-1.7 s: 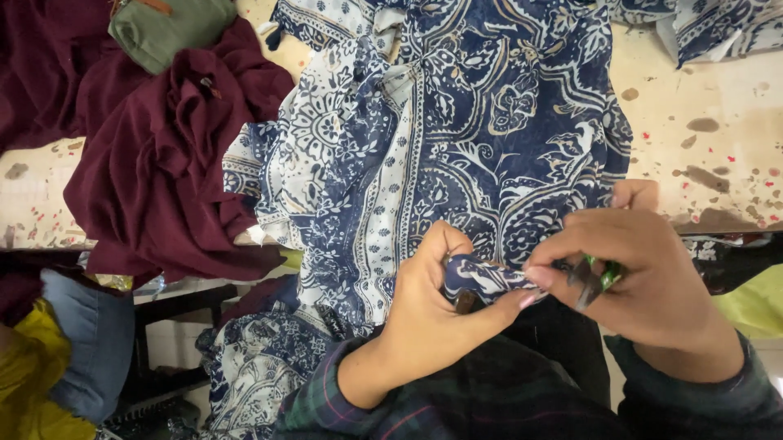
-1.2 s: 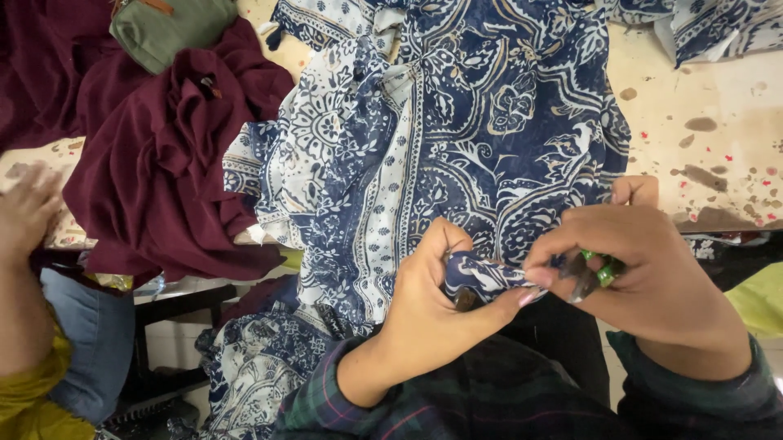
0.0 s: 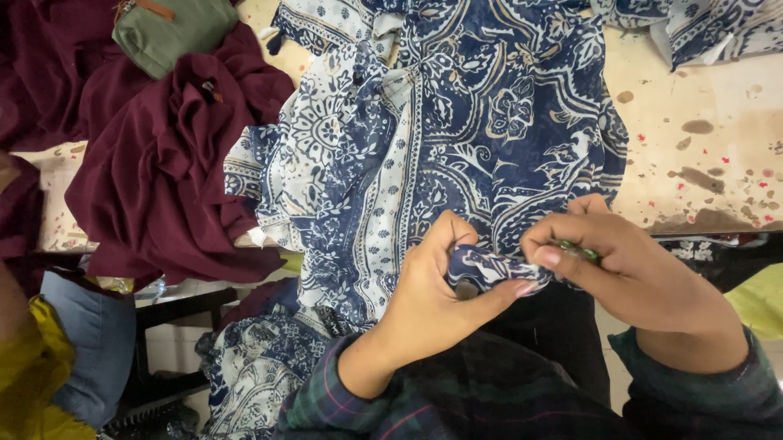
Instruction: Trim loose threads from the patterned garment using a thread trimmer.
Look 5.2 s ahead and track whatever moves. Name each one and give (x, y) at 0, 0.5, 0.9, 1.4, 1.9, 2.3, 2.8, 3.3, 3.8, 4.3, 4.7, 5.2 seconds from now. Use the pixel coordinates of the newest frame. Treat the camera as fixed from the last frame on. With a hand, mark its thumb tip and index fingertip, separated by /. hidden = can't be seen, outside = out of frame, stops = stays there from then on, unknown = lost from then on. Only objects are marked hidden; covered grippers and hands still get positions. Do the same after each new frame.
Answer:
navy and white patterned garment: (447, 171) (443, 170) (446, 170) (444, 171) (446, 171) (447, 173) (447, 172) (440, 176) (421, 166) (413, 170) (404, 150) (400, 154)
green thread trimmer: (577, 253) (638, 237) (653, 232) (622, 239) (587, 257) (559, 276) (564, 261) (493, 395) (506, 381) (446, 407) (545, 266) (512, 184)
left hand: (525, 284)/(468, 260) (486, 283)/(432, 248) (491, 276)/(440, 245) (485, 278)/(434, 244) (498, 278)/(445, 247) (504, 276)/(450, 253) (495, 269)/(449, 245) (480, 288)/(475, 221) (422, 271)/(439, 187) (333, 240)/(357, 170) (432, 199)/(462, 199) (462, 219)/(454, 197)
right hand: (539, 247)/(547, 279) (593, 242)/(588, 253) (567, 242)/(580, 221) (575, 237)/(557, 233) (539, 247)/(521, 241) (524, 251)/(528, 268) (517, 259)/(517, 262) (484, 329)/(466, 317) (467, 338)/(457, 350) (409, 371)/(404, 369) (527, 235)/(512, 253) (463, 184)/(462, 183)

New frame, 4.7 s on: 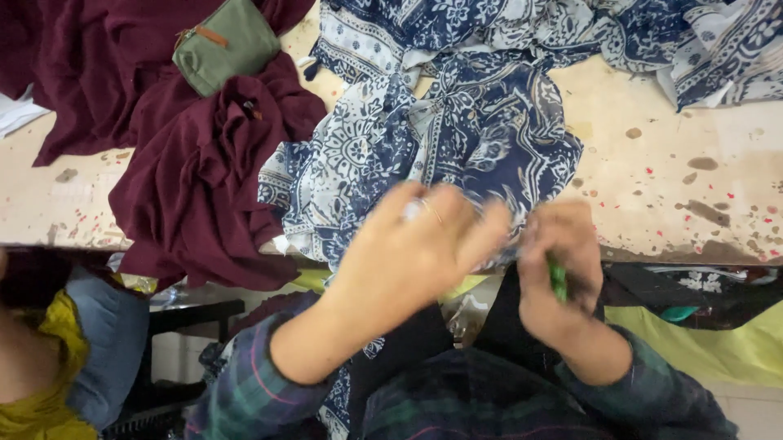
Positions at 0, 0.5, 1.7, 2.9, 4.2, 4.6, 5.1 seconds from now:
navy and white patterned garment: (434, 165) (427, 171) (431, 172) (432, 173) (425, 178) (390, 207) (478, 256)
green thread trimmer: (558, 276) (528, 204) (537, 244) (520, 264) (605, 182) (559, 219) (706, 148)
left hand: (458, 209)/(486, 209) (482, 231)/(476, 210) (475, 241)/(447, 247) (476, 229)/(446, 206) (499, 186)/(493, 162) (294, 218)/(257, 196) (342, 197)/(368, 197)
right hand: (542, 246)/(527, 264) (482, 202)/(481, 202) (491, 232)/(508, 231) (495, 225)/(493, 218) (536, 177)/(558, 147) (537, 204)/(534, 195) (681, 128)/(683, 114)

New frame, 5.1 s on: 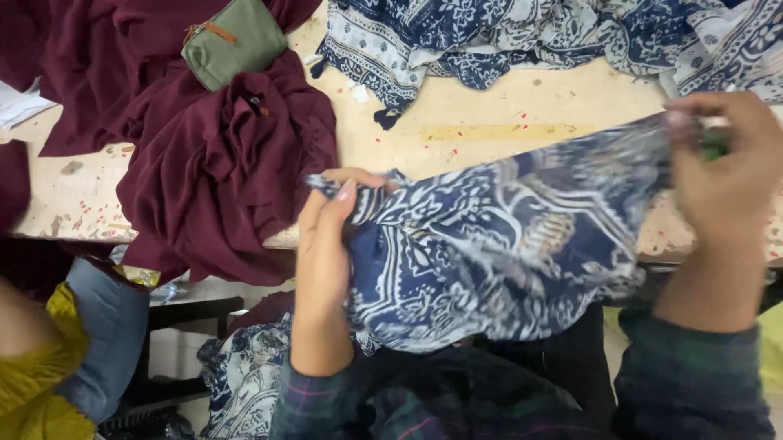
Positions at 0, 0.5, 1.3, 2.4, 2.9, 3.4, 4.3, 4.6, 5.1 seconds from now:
navy and white patterned garment: (483, 251) (425, 262) (411, 266) hidden hidden (466, 352) (448, 351) (440, 357) (427, 362)
green thread trimmer: (710, 147) (542, 250) (564, 262) hidden hidden hidden (619, 310) (631, 332) (580, 417)
left hand: (351, 187)/(376, 188) (352, 173)/(387, 149) (314, 164)/(360, 154) unknown
right hand: (685, 127)/(687, 113) (517, 242)/(508, 229) (521, 257)/(506, 249) unknown

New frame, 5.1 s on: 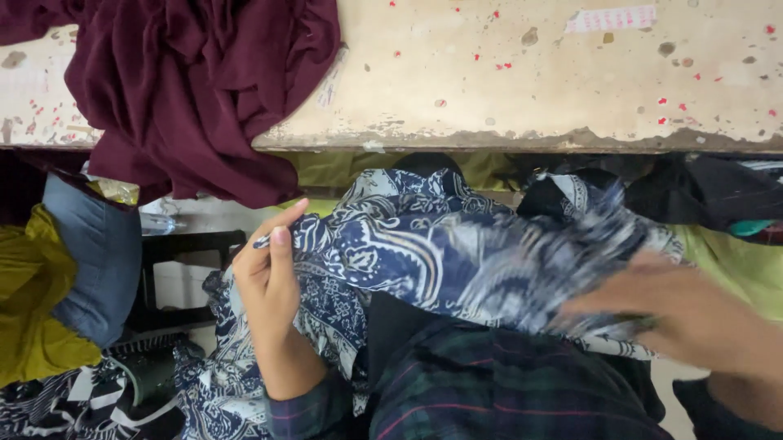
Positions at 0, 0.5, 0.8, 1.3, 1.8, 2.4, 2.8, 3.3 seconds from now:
navy and white patterned garment: (465, 263) (466, 269) (456, 257) (449, 261) (437, 270) (512, 261) (530, 242) (660, 215)
green thread trimmer: (636, 321) (534, 239) (595, 218) (687, 235) (692, 253) (608, 270) hidden hidden
left hand: (281, 229)/(301, 205) (299, 258)/(331, 237) (252, 246)/(261, 215) (146, 253)/(165, 204) (94, 245)/(127, 200) (410, 258)/(398, 212) (450, 252)/(452, 212) (565, 360)/(545, 279)
right hand: (614, 317)/(572, 307) (504, 261)/(488, 227) (560, 219)/(553, 213) (646, 257)/(622, 247) (660, 292)/(617, 243) (580, 309)/(589, 218) (587, 255)/(589, 214) (552, 287)/(587, 165)

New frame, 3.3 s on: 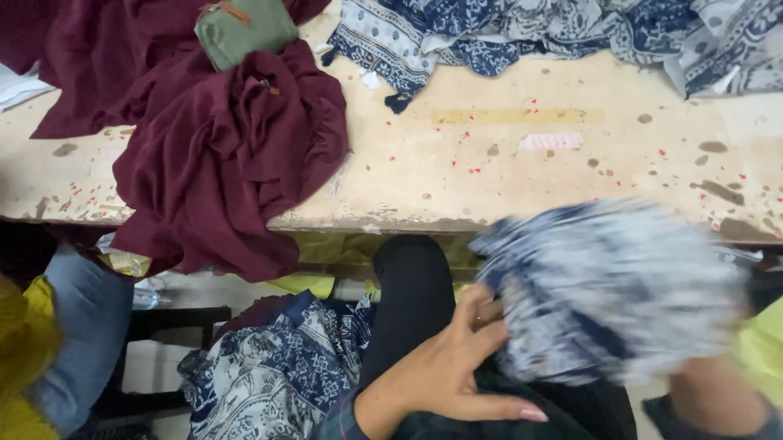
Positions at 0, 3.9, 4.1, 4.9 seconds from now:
navy and white patterned garment: (606, 293) (648, 9) stops
left hand: (531, 410)/(511, 341) (508, 334)/(505, 323) stops

